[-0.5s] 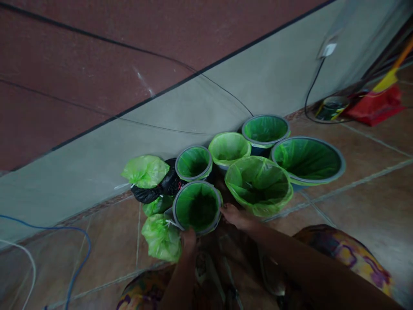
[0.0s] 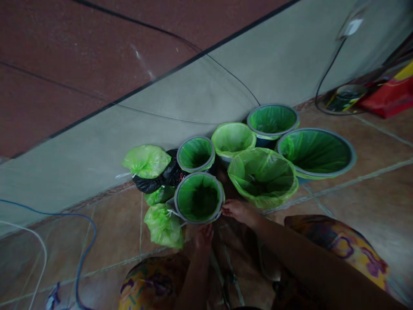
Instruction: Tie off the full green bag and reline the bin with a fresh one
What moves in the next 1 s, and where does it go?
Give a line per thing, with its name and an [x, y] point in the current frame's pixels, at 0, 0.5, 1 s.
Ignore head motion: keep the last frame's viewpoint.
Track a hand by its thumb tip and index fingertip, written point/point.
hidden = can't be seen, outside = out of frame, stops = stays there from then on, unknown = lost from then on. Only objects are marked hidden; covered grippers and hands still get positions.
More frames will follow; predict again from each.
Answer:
left hand: [204, 226]/[205, 224] [199, 223]/[199, 224] [197, 218]/[196, 223]

